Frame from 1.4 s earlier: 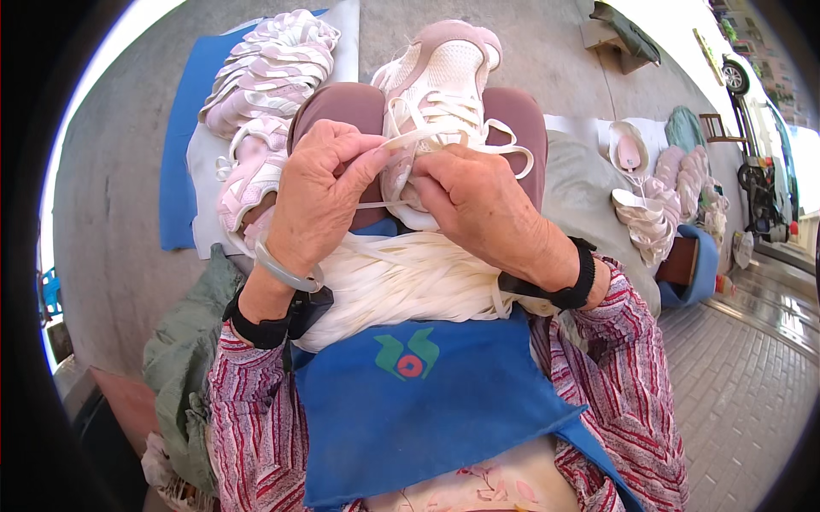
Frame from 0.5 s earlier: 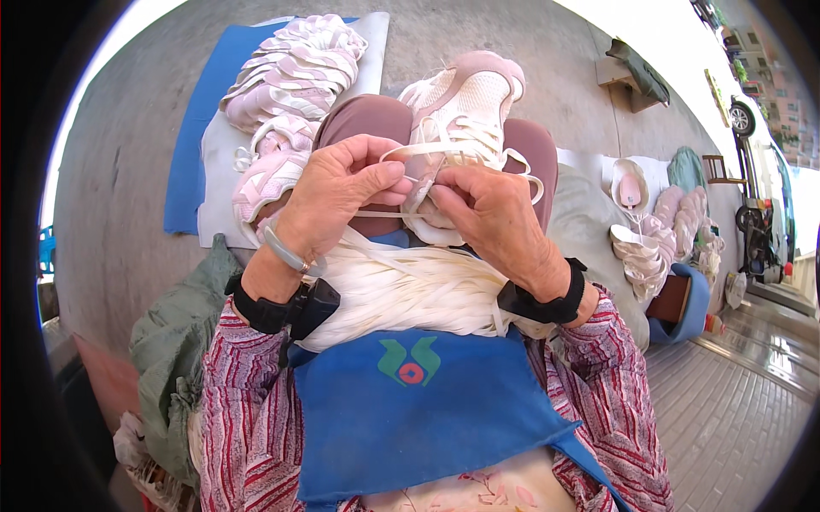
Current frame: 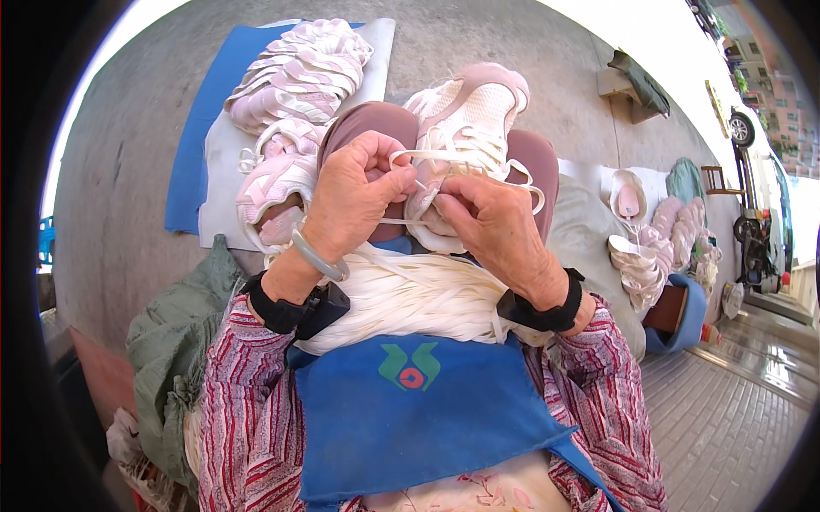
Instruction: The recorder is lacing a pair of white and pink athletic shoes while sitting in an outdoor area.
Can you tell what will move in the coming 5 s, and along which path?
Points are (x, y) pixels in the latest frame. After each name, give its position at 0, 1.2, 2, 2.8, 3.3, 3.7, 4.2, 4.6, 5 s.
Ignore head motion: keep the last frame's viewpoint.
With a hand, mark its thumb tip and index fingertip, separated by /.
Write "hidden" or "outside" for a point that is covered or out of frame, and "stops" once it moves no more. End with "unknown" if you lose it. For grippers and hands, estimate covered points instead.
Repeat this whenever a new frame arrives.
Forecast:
white and pink shoe upper: (464, 148) (464, 140) (440, 147) (442, 152) (417, 152) (233, 195) (271, 140) stops
white and pink shoe upper: hidden hidden hidden hidden (499, 102) (456, 145) (467, 141) (445, 143) (459, 146)
white flat shoelace: (455, 156) (471, 164) (441, 171) (444, 176) (393, 155) hidden hidden hidden hidden
left hand: (412, 169)/(405, 164) (426, 208)/(427, 169) (401, 187)/(390, 165) (437, 270)/(442, 240) (408, 237)/(417, 226) (193, 197)/(208, 188) (453, 133)/(457, 96) (409, 148)/(402, 115) (429, 201)/(461, 133)
right hand: (445, 200)/(450, 202) (445, 201)/(444, 190) (500, 166)/(500, 152) (509, 134)/(499, 160) (488, 147)/(475, 177) (480, 174)/(500, 150) (484, 192)/(496, 159) (487, 186)/(484, 142) (483, 198)/(482, 152)

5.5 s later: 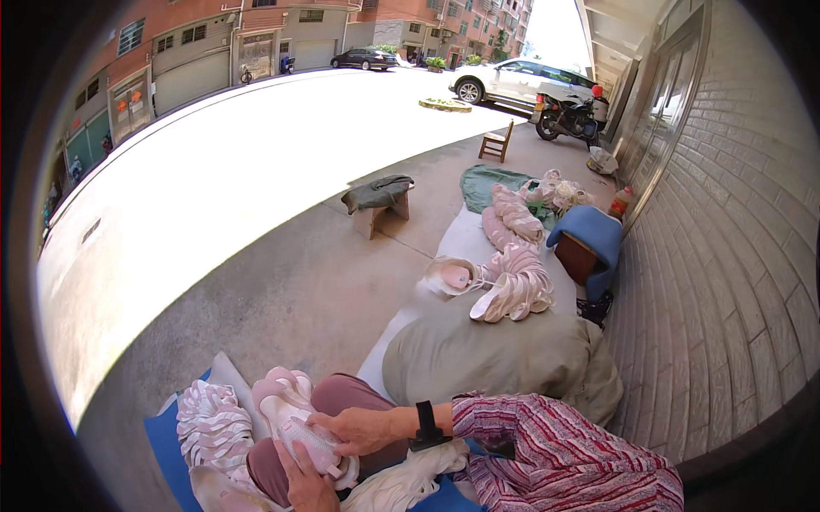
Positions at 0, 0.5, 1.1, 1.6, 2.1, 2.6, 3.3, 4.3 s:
white flat shoelace: hidden hidden hidden (446, 424) (511, 331) (318, 420) (377, 431) (268, 481)
left hand: (328, 473)/(294, 441) (306, 478)/(282, 455) (432, 475)/(410, 452) (435, 484)/(410, 451) (444, 474)/(418, 442) (358, 448)/(360, 425) (288, 414)/(311, 425) (184, 468)/(171, 460)
right hand: (336, 449)/(309, 421) (362, 421)/(357, 419) (459, 423)/(454, 421) (452, 423)/(448, 422) (560, 225)/(555, 231) (292, 392)/(283, 393) (427, 413)/(438, 417) (302, 452)/(303, 451)

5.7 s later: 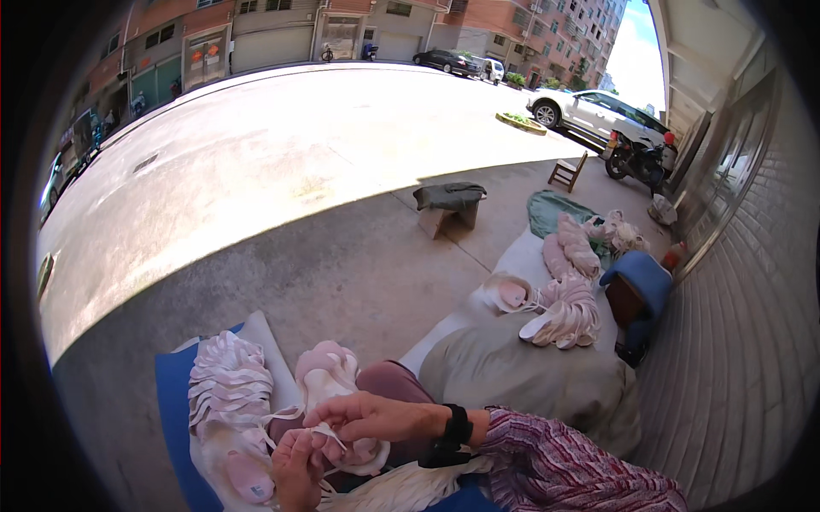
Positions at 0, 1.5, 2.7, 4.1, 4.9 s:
white and pink shoe upper: (336, 399) (336, 399) (341, 411) stops
white flat shoelace: (320, 433) (360, 467) (367, 475) stops
left hand: (308, 436)/(314, 440) (256, 440)/(265, 439) (328, 407)/(322, 401) (326, 405)/(321, 402) (320, 415)/(312, 409)
right hand: (334, 437)/(311, 432) (366, 385)/(365, 384) (343, 395)/(350, 391) (343, 396)/(341, 390) (343, 400)/(339, 396)

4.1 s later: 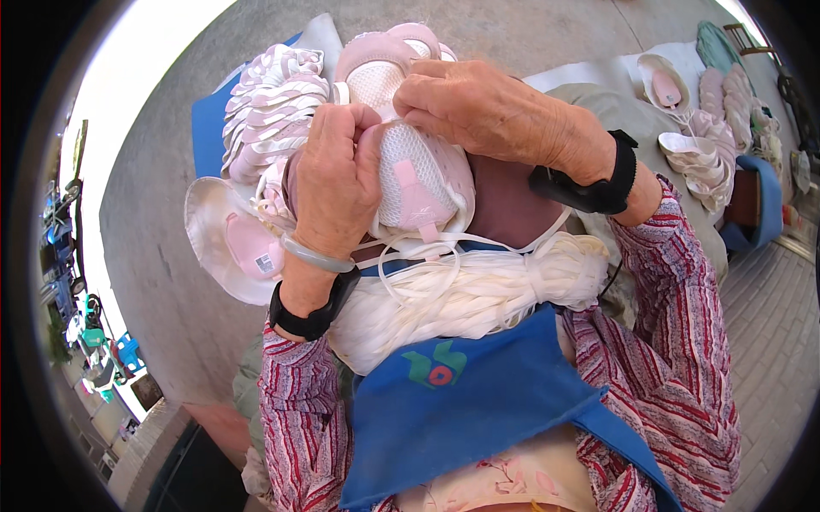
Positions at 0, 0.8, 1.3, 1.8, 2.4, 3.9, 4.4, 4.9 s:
white and pink shoe upper: (405, 147) (397, 144) (397, 146) (405, 146) (402, 145) (390, 136) (407, 147) (415, 142)
white flat shoelace: (420, 262) (416, 263) (415, 266) (422, 264) (422, 265) (409, 266) (220, 217) (257, 201)
left hand: (380, 130)/(372, 123) (367, 146)/(355, 135) (369, 148)/(355, 136) (376, 135)/(369, 122) (322, 163)/(331, 157) (340, 169)/(371, 169) unknown
right hand: (415, 116)/(415, 106) (414, 124)/(409, 115) (413, 130)/(404, 116) (414, 125)/(417, 111) (370, 156)/(352, 139) (329, 162)/(324, 155) (455, 133)/(440, 122) (443, 157)/(434, 134)

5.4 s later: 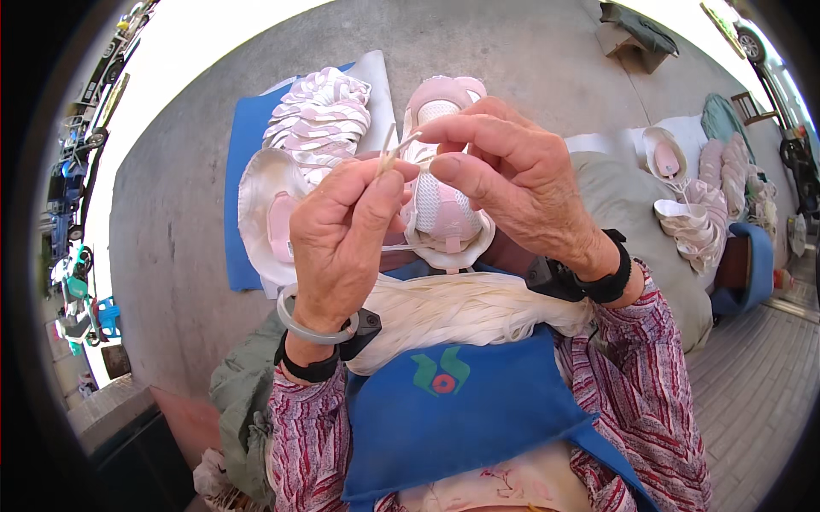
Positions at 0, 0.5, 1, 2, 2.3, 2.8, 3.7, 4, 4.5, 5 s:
white flat shoelace: (397, 154) (431, 168) (478, 175) (441, 157) (437, 158) (436, 162) (445, 159) (446, 154) (448, 152) (456, 157)
left hand: (383, 178)/(401, 172) (377, 169)/(397, 163) (109, 301)/(106, 282) (368, 179)/(369, 162) (372, 193)/(384, 185) (397, 185)/(396, 186) (405, 160)/(399, 161) (422, 149)/(415, 145) (432, 162)/(420, 145) (450, 165)/(429, 144)
right hand: (438, 166)/(432, 145) (489, 124)/(460, 122) (802, 178)/(803, 169) (503, 157)/(495, 155) (481, 157)/(481, 154) (476, 159)/(480, 157) (486, 161)/(487, 160) (475, 155)/(477, 154) (476, 186)/(482, 157) (493, 181)/(489, 168)

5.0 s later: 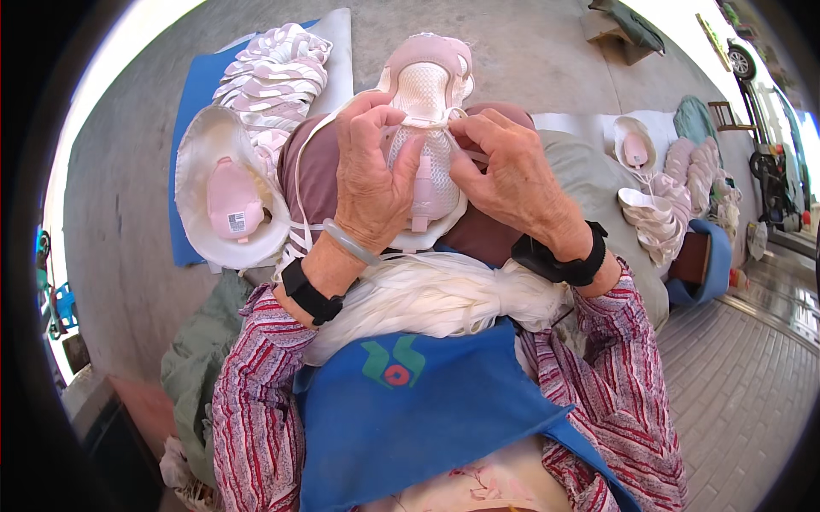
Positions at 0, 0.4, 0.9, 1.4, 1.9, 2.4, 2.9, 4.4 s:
white and pink shoe upper: (422, 143) (429, 141) (424, 142) (416, 128) (421, 149) (422, 144) (410, 138) (411, 152)
white flat shoelace: (425, 124) (435, 124) (429, 126) (434, 122) (411, 143) (409, 124) (363, 123) (442, 172)
left hand: (417, 132)/(396, 107) (428, 146)/(423, 130) (399, 149)/(394, 140) (389, 161)/(380, 110) (379, 156)/(392, 115) (392, 146)/(392, 123) (397, 194)/(410, 217) (532, 383)/(530, 374)
right hand: (465, 155)/(461, 140) (458, 151)/(452, 132) (481, 134)/(480, 113) (386, 310)/(373, 301) (412, 155)/(427, 147) (415, 155)/(434, 148) (386, 147)/(389, 145) (444, 181)/(424, 208)

